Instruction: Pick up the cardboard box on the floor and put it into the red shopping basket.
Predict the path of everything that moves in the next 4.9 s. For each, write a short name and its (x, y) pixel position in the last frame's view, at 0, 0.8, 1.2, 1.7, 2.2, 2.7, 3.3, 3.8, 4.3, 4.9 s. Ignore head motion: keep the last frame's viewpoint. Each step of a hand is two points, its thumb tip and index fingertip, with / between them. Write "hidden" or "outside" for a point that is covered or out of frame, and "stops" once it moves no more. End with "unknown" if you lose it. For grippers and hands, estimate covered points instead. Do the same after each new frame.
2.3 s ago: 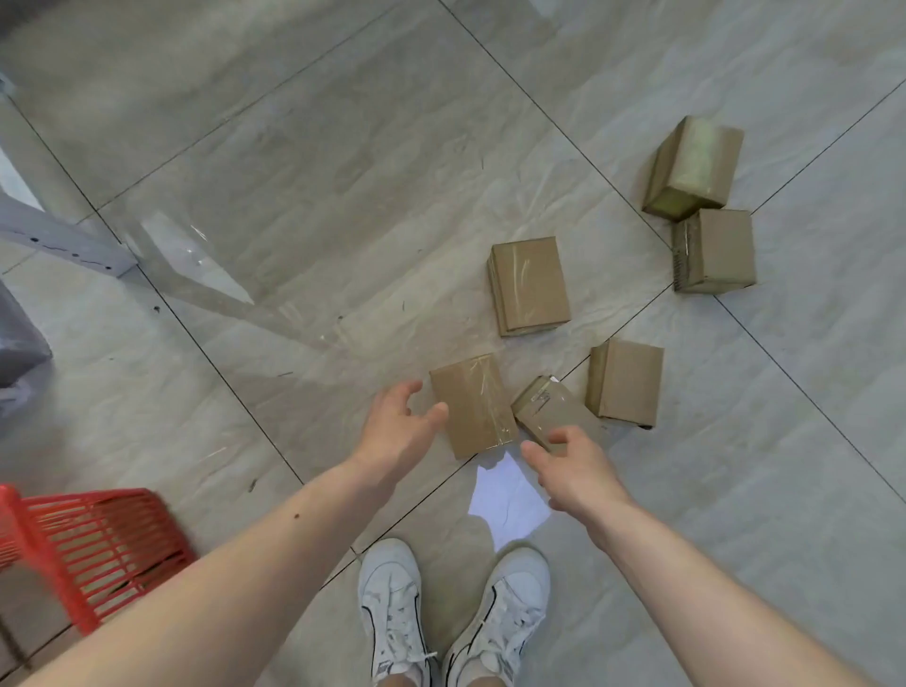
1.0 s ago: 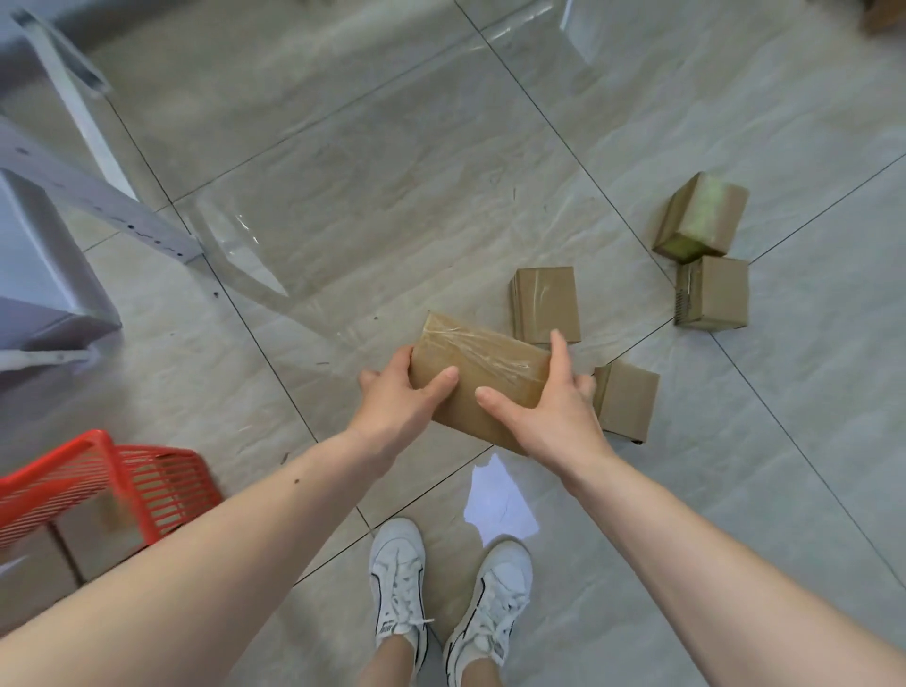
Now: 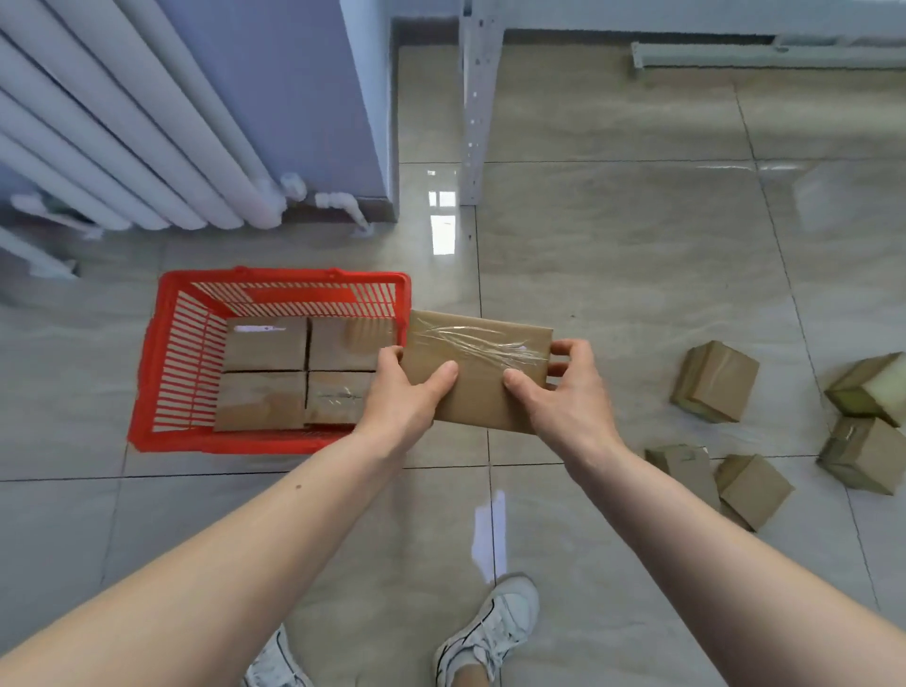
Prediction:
taped brown cardboard box: (477, 370) (183, 360) (212, 329) (241, 327) stops
left hand: (456, 358)/(413, 345) (137, 390)/(142, 359) (172, 354)/(161, 335) (209, 344)/(197, 326) (187, 329)/(176, 313) (219, 294)/(207, 279) (530, 385)/(504, 359) (738, 370)/(695, 345) (800, 354)/(760, 332) (748, 359)/(727, 333)
right hand: (500, 367)/(539, 342) (195, 365)/(230, 344) (222, 333)/(246, 318) (248, 338)/(265, 317) (236, 331)/(273, 317) (293, 327)/(319, 316) (621, 464)/(640, 458) (817, 475)/(827, 475) (856, 429)/(871, 447) (743, 401)/(754, 415)

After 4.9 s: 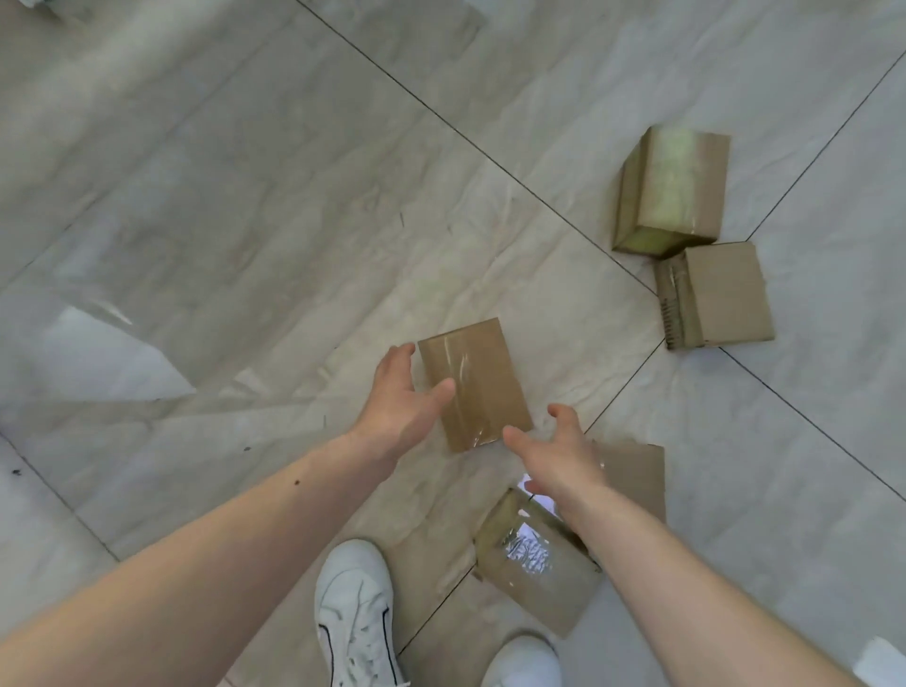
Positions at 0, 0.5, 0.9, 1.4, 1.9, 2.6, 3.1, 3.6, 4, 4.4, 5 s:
brown cardboard box with tape strip: (476, 384) (479, 385) (457, 356) (220, 458) outside outside outside outside outside stops
left hand: (451, 374)/(409, 336) (445, 368)/(419, 337) (413, 319)/(329, 339) outside/(52, 537) unknown
right hand: (503, 427)/(545, 402) (504, 408)/(524, 390) (457, 374)/(532, 308) (82, 575)/(360, 175) unknown

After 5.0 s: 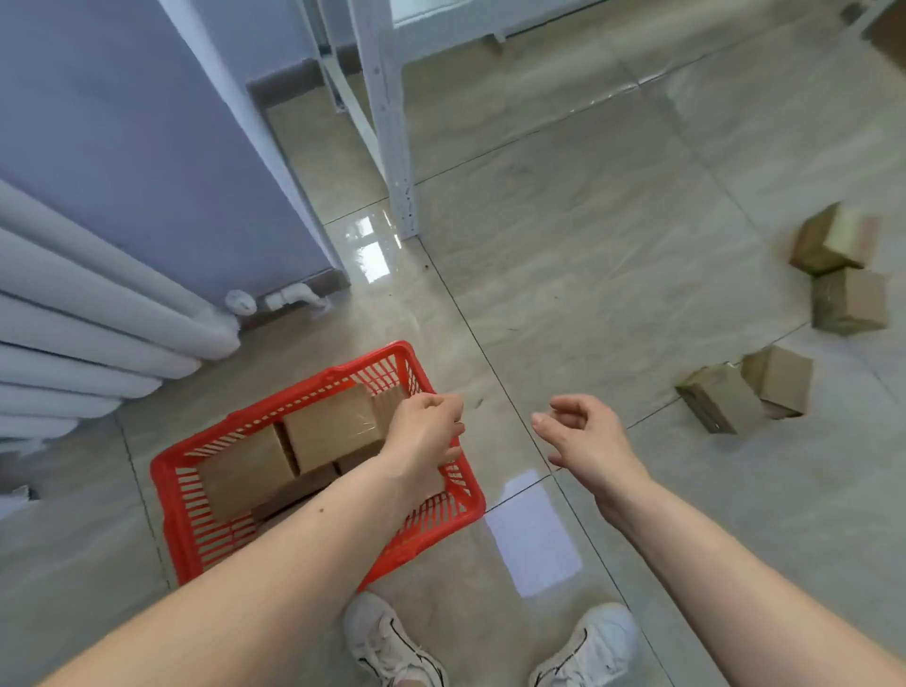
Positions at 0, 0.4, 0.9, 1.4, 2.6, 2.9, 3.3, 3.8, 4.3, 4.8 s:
small creased cardboard box: (779, 380) (779, 380) (779, 380) (779, 380) (802, 374) (872, 339) outside (856, 378) (624, 591) outside
left hand: (459, 399)/(465, 410) (722, 426)/(726, 440) outside outside (808, 360)/(799, 355) (872, 327)/(859, 315) outside (867, 378)/(834, 365) (650, 632)/(584, 600) outside
right hand: (532, 418)/(547, 403) (812, 446)/(813, 440) outside outside (821, 381)/(814, 373) (899, 337)/(896, 329) outside (896, 361)/(872, 341) (648, 584)/(631, 543) outside/(409, 658)

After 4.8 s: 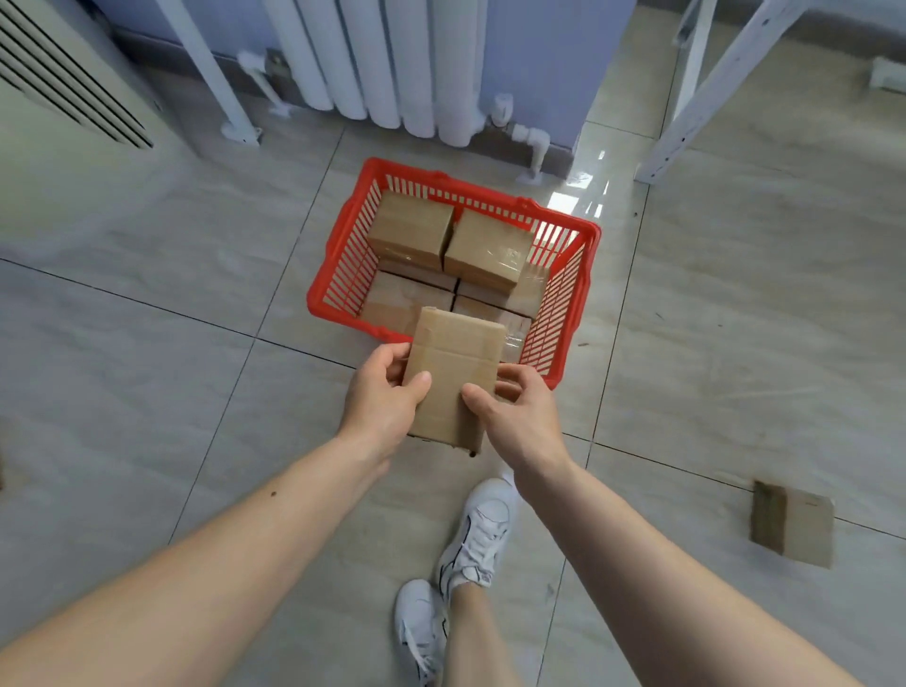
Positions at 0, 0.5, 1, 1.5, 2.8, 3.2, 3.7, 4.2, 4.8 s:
small creased cardboard box: (453, 378) (406, 280) (391, 281) (385, 287) stops
small taped cardboard box with black print: (793, 523) (793, 523) (793, 523) (793, 523) (793, 523) (793, 523) (793, 523) (793, 523) (814, 521)
left hand: (425, 371)/(420, 343) (380, 287)/(369, 253) (375, 275)/(369, 259) (371, 271)/(367, 266) (713, 405)/(683, 388) outside/(872, 444) outside (887, 514)/(857, 499) (825, 529)/(822, 514)
right hand: (466, 384)/(487, 367) (411, 274)/(430, 262) (390, 279)/(407, 276) (389, 280)/(408, 277) (753, 512)/(752, 510) outside outside outside (843, 545)/(835, 529)

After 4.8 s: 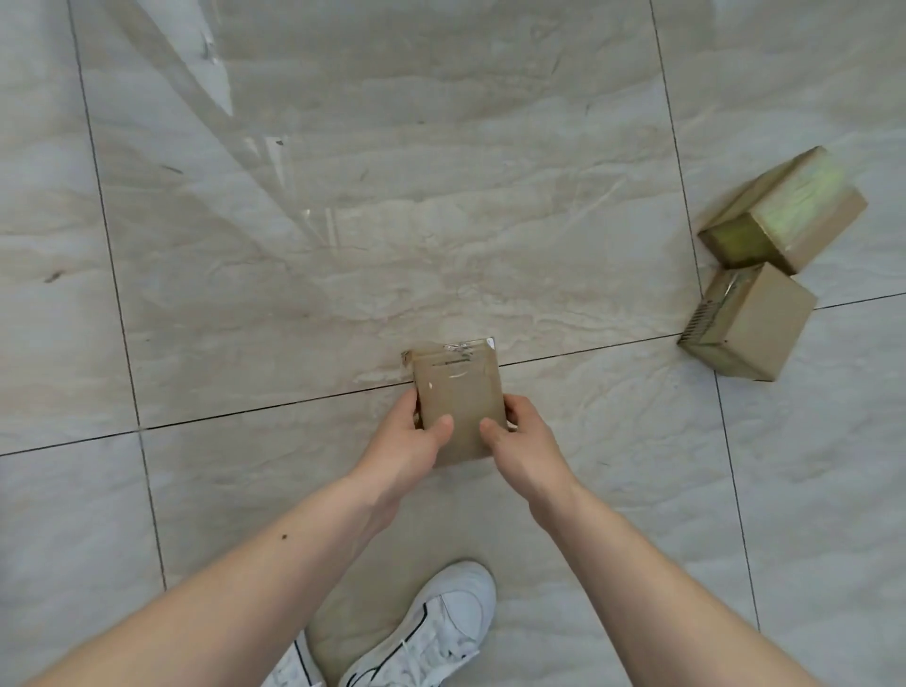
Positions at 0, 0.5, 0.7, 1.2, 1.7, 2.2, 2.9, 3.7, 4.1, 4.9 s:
small taped cardboard box with black print: (459, 401) (304, 335) (46, 305) outside hidden outside outside outside outside outside
left hand: (446, 418)/(451, 391) (194, 370)/(155, 291) outside unknown
right hand: (489, 426)/(486, 400) (324, 339)/(349, 314) outside/(55, 229) unknown

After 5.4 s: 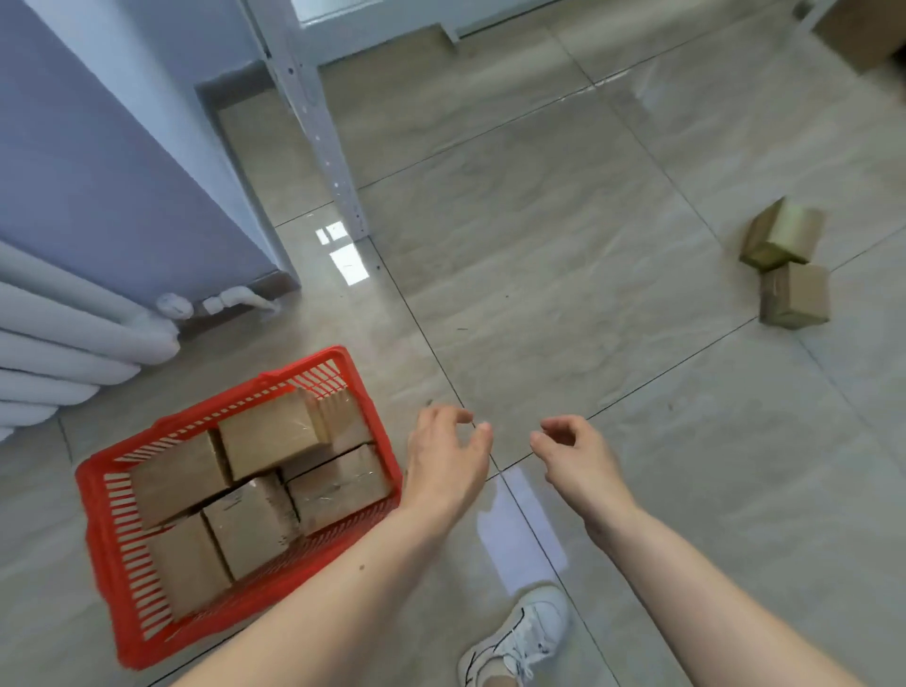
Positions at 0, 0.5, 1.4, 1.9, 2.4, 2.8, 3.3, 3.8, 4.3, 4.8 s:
small plain cardboard box: (794, 295) (794, 295) (794, 295) (794, 295) (794, 296) (857, 246) outside (811, 163) (540, 361) (360, 423)
left hand: (481, 419)/(471, 414) (725, 313)/(703, 319) outside/(904, 194) (881, 219)/(854, 228) (808, 290)/(788, 288) (866, 235)/(849, 240) outside (860, 145)/(790, 160) (548, 368)/(514, 369) (353, 454)/(341, 436)
right hand: (533, 432)/(537, 419) (782, 336)/(778, 333) outside outside/(900, 250) (822, 294)/(812, 299) (891, 236)/(878, 248) outside (855, 132)/(835, 137) (574, 340)/(565, 330) (379, 405)/(373, 404)

